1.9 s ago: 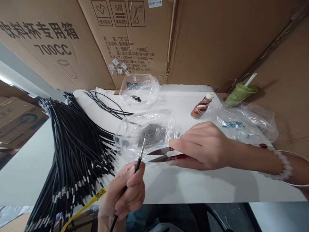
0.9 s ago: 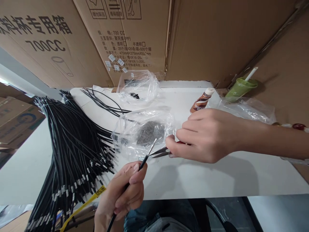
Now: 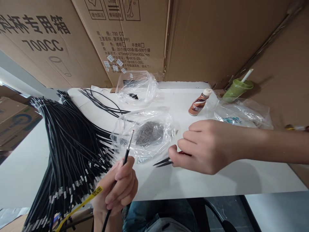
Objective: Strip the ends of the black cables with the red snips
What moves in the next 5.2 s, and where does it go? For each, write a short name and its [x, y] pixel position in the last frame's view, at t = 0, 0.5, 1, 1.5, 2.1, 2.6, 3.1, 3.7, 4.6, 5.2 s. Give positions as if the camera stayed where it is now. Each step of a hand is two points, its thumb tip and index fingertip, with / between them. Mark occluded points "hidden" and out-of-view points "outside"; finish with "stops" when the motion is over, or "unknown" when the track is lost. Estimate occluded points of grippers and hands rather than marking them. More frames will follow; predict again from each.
red snips: [172, 159] [148, 152] [149, 141] [153, 133] [154, 124] [158, 146] [159, 150] [158, 149] [158, 147] [156, 143]
black cable with stripped end: [122, 171] [125, 177] [131, 168] [140, 169] [139, 156] [137, 156] [139, 157] [139, 156] [139, 158] [136, 159]
left hand: [127, 163]/[116, 180] [128, 172]/[117, 187] [135, 157]/[128, 168] [144, 140]/[137, 151] [143, 135]/[139, 144] [135, 152]/[142, 166] [138, 158]/[139, 167] [138, 159]/[139, 167] [139, 157]/[141, 172] [138, 155]/[144, 168]
right hand: [174, 154]/[175, 150] [143, 165]/[150, 150] [142, 149]/[148, 146] [146, 136]/[152, 141] [149, 127]/[157, 132] [154, 151]/[160, 151] [154, 157]/[160, 154] [154, 156]/[159, 153] [153, 154]/[159, 149] [151, 150]/[157, 143]

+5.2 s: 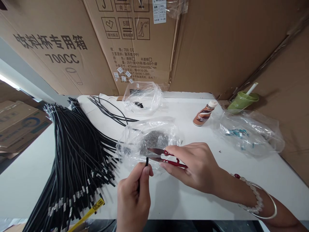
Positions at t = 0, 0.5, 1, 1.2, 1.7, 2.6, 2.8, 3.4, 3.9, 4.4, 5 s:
red snips: [166, 157] [159, 158] [164, 162] [159, 159] [162, 150] [157, 139] [157, 138] [167, 142] [167, 166] [170, 172] [166, 185]
black cable with stripped end: [144, 171] [145, 172] [139, 168] [139, 168] [140, 167] [142, 153] [143, 153] [138, 159] [139, 169] [139, 182] [141, 196]
left hand: [146, 168]/[152, 182] [148, 167]/[152, 178] [143, 165]/[148, 170] [143, 165]/[149, 172] [145, 162]/[150, 173] [143, 152]/[147, 160] [144, 148]/[147, 156] [143, 152]/[149, 152] [140, 169]/[146, 158] [138, 173]/[145, 172] [145, 177]/[142, 196]
right hand: [161, 164]/[166, 156] [156, 161]/[160, 153] [159, 168]/[160, 158] [156, 166]/[157, 155] [157, 153]/[162, 155] [152, 144]/[158, 147] [151, 142]/[161, 145] [158, 145]/[163, 148] [165, 176]/[168, 168] [169, 187]/[170, 183] [167, 203]/[167, 199]

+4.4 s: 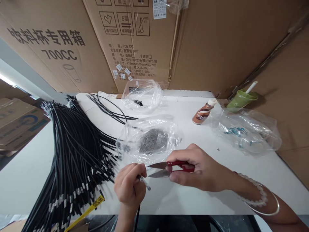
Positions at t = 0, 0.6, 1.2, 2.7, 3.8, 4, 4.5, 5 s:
red snips: [169, 169] [165, 181] [167, 178] [162, 138] [163, 184] [164, 186] stops
black cable with stripped end: [139, 179] [140, 192] [143, 185] [145, 164] [137, 190] [138, 192] stops
left hand: [137, 170]/[144, 169] [144, 174]/[141, 192] [143, 173]/[144, 179] [149, 141]/[150, 151] [137, 188]/[132, 215] [139, 187]/[134, 217] [138, 190]/[134, 221] [138, 189]/[138, 221]
right hand: [168, 184]/[169, 179] [166, 199]/[166, 195] [169, 193]/[171, 190] [158, 133]/[171, 146] [162, 203]/[168, 180] [164, 209]/[169, 183] [167, 208]/[172, 183] [165, 208]/[170, 185]

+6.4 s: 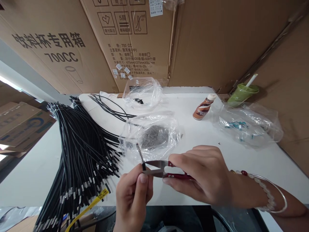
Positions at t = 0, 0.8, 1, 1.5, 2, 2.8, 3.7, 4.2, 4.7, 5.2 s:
red snips: [167, 169] [169, 155] [169, 154] [174, 157] [167, 157] [164, 150] [163, 134] [166, 127] [157, 144] [160, 146]
black cable with stripped end: [144, 171] [147, 169] [148, 169] [150, 172] [144, 165] [144, 157] [147, 143] [140, 144] [140, 148] [140, 152]
left hand: [145, 173]/[148, 194] [147, 167]/[146, 197] [147, 169]/[146, 198] [149, 169]/[146, 198] [143, 162]/[144, 188] [145, 155]/[146, 176] [150, 138]/[152, 147] [140, 142]/[147, 150] [141, 146]/[149, 152] [140, 148]/[149, 152]
right hand: [164, 179]/[172, 168] [169, 159]/[174, 146] [171, 154]/[175, 146] [178, 158]/[180, 148] [165, 167]/[170, 159] [160, 156]/[167, 160] [158, 134]/[167, 141] [160, 130]/[167, 137] [155, 150]/[161, 146] [159, 152]/[164, 148]

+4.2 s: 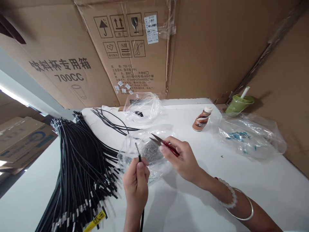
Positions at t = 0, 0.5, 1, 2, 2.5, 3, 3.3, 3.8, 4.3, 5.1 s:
red snips: [165, 144] [157, 163] [159, 166] [161, 169] [164, 165] [182, 145] [174, 146] stops
black cable with stripped end: [140, 162] [140, 167] [140, 171] [139, 176] [143, 174] [144, 171] [152, 169] [154, 171] [161, 173] [161, 183]
left hand: [140, 160]/[148, 168] [141, 165]/[149, 170] [139, 168]/[149, 171] [139, 172]/[145, 167] [141, 170]/[148, 163] [142, 170]/[148, 158] [152, 168]/[156, 158] [158, 166]/[162, 159] [160, 164]/[171, 178] [165, 172]/[155, 187]
right hand: [160, 147]/[167, 154] [154, 171]/[161, 164] [158, 174]/[164, 167] [158, 178]/[163, 171] [161, 174]/[166, 173] [174, 152]/[178, 155] [161, 156]/[168, 153] [165, 152]/[167, 155] [165, 152]/[166, 154] [164, 154]/[164, 154]

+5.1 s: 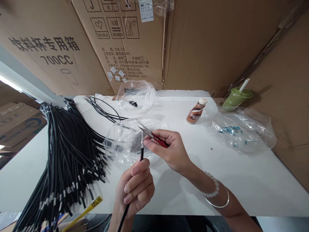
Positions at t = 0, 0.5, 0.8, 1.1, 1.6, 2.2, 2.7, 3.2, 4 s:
red snips: [154, 137] [162, 140] [158, 150] [156, 149] [156, 148] [155, 148] [153, 145] [147, 137] [145, 141]
left hand: [143, 162]/[129, 176] [138, 162]/[122, 175] [134, 164]/[117, 177] [136, 163]/[118, 176] [136, 163]/[119, 176] [136, 160]/[121, 173] [136, 158]/[126, 171] [137, 141]/[141, 150] [139, 140]/[143, 151]
right hand: [142, 144]/[144, 144] [151, 149]/[155, 140] [150, 158]/[156, 149] [147, 159]/[155, 149] [148, 158]/[155, 150] [148, 155]/[154, 150] [147, 153]/[151, 151] [142, 138]/[153, 146] [139, 142]/[149, 148]

